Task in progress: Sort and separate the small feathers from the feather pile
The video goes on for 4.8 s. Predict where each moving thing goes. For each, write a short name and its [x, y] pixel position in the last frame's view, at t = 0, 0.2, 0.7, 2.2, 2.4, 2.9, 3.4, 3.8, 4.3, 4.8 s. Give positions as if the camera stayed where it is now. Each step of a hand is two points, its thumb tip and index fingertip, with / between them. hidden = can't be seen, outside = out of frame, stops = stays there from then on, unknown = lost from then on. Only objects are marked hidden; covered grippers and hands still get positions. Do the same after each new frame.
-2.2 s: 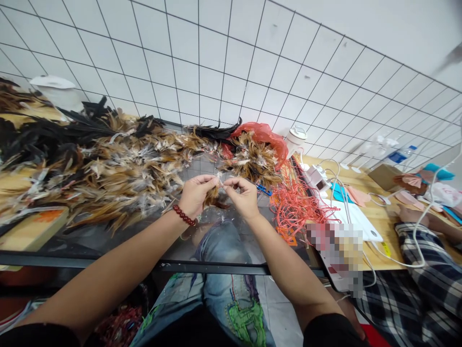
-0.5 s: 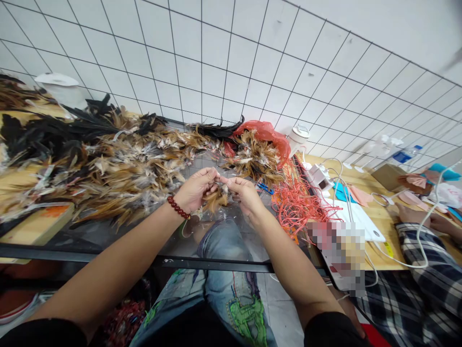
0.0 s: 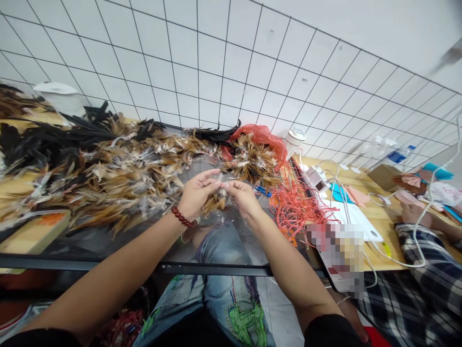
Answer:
left hand: [224, 182]/[221, 172] [220, 180]/[217, 178] [219, 178]/[221, 183] [226, 184]/[222, 186] [226, 186]/[221, 185] [227, 189]/[222, 183] [221, 184]/[218, 180] [220, 185]/[220, 181] [216, 178]/[213, 176] [215, 176]/[208, 171]
right hand: [222, 184]/[225, 189] [220, 186]/[223, 191] [225, 183]/[228, 189] [229, 185]/[224, 186] [233, 184]/[228, 187] [225, 181]/[224, 183] [223, 182]/[224, 185] [223, 184]/[220, 183] [225, 194]/[226, 196] [219, 188]/[219, 186]

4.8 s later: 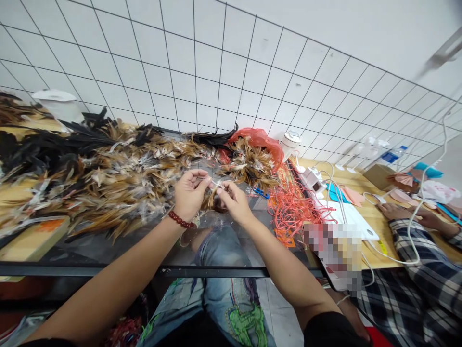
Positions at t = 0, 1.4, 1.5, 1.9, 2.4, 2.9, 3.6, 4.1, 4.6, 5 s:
light brown feather tuft: [212, 196] [219, 198] [217, 198] [226, 206] [218, 206] [218, 206] [229, 199] [215, 200] [219, 196] [219, 196]
left hand: [213, 179]/[207, 175] [220, 186]/[224, 187] [218, 182]/[220, 183] [223, 193]/[222, 198] [225, 187]/[223, 192] [226, 190]/[223, 190] [225, 187]/[220, 187] [220, 187]/[214, 180] [219, 190]/[218, 185] [219, 189]/[217, 183]
right hand: [218, 191]/[218, 189] [228, 183]/[229, 177] [229, 182]/[230, 176] [231, 181]/[236, 175] [231, 181]/[238, 178] [228, 183]/[224, 177] [230, 182]/[227, 187] [219, 192]/[221, 187] [222, 187]/[220, 187] [223, 189]/[222, 191]

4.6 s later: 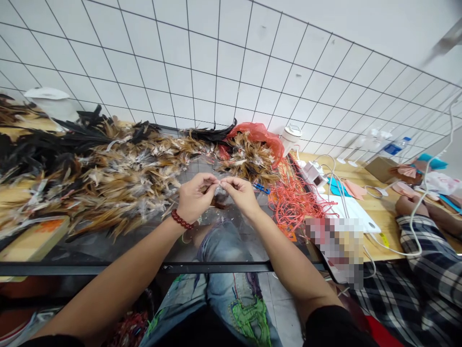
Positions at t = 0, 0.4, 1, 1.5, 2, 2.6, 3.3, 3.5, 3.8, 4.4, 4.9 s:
light brown feather tuft: [219, 193] [219, 193] [221, 200] [222, 192] [250, 165] hidden hidden hidden hidden hidden hidden
dark brown feather bundle: hidden hidden hidden [209, 200] [209, 200] [202, 197] [205, 178] hidden hidden hidden [189, 176]
left hand: [218, 187]/[217, 181] [218, 185]/[216, 180] [225, 188]/[218, 183] [223, 184]/[221, 188] [200, 172]/[197, 170] [196, 172]/[196, 170] [215, 181]/[215, 178] [205, 174]/[201, 185] [207, 174]/[204, 184] [202, 172]/[206, 173] [188, 164]/[192, 170]
right hand: [221, 183]/[219, 184] [223, 185]/[222, 188] [231, 179]/[229, 181] [227, 182]/[223, 176] [261, 153]/[255, 153] [213, 202]/[213, 196] [217, 178]/[216, 180] [216, 164]/[218, 170] [211, 165]/[215, 169] [205, 165]/[203, 168] [207, 195]/[212, 195]

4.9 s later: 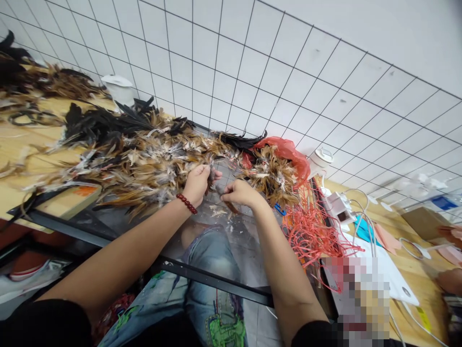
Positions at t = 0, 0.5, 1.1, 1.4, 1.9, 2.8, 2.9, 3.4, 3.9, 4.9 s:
dark brown feather bundle: [212, 177] [214, 185] [217, 183] [219, 193] [251, 150] [189, 157] [194, 159] [202, 165] [218, 184] [233, 171]
left hand: [213, 165]/[214, 171] [217, 167]/[217, 172] [225, 170]/[222, 177] [231, 180]/[229, 186] [230, 179]/[228, 178] [200, 157]/[201, 162] [205, 161]/[207, 166] [214, 168]/[214, 175] [224, 178]/[223, 181] [232, 185]/[227, 192]
right hand: [222, 199]/[227, 201] [213, 178]/[222, 183] [229, 172]/[228, 166] [233, 178]/[230, 181] [260, 154]/[257, 158] [224, 210]/[222, 204] [233, 219]/[228, 210] [225, 198]/[220, 194] [233, 182]/[227, 185] [231, 184]/[233, 188]

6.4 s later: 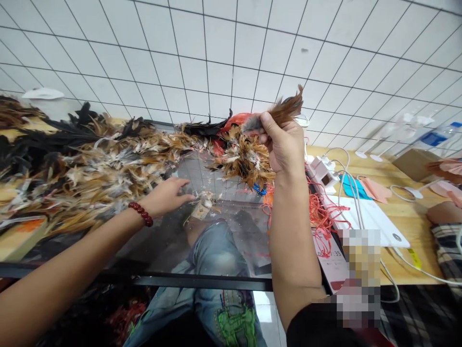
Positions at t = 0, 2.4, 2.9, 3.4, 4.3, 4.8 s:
dark brown feather bundle: [278, 114] [247, 122] [242, 124] [187, 159] [20, 195] [144, 171]
white feather scraps: [206, 200] [59, 341] hidden hidden hidden hidden
left hand: [195, 198]/[193, 185] [64, 330]/[56, 341] unknown
right hand: [262, 108]/[260, 119] [231, 130]/[237, 130] [224, 130]/[231, 132] [169, 167]/[169, 164] [151, 216]/[145, 211] [197, 171]/[195, 168]

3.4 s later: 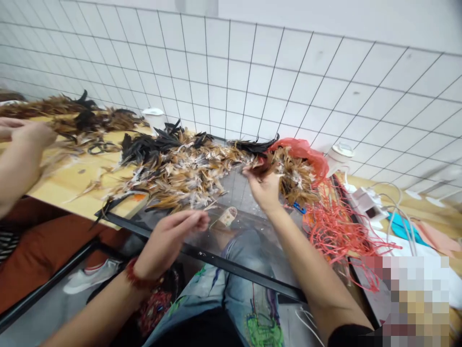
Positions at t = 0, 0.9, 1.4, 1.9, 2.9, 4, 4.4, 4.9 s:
dark brown feather bundle: [260, 171] [159, 176] [223, 174] [214, 261] [227, 227] [243, 190] [244, 196] [229, 186]
tan and white feather cluster: hidden hidden hidden hidden hidden [238, 175] [238, 175] [245, 183]
left hand: [200, 221]/[205, 219] [156, 158]/[156, 158] [230, 159]/[229, 166] [247, 302]/[248, 304] [248, 227]/[245, 236] [252, 185]/[251, 192] [253, 186]/[254, 189] [234, 173]/[233, 175]
right hand: [247, 174]/[245, 172] [215, 209]/[210, 204] [250, 181]/[248, 178] [205, 191]/[204, 192] [220, 174]/[224, 161] [249, 181]/[248, 184] [253, 181]/[254, 186] [253, 185]/[253, 187]

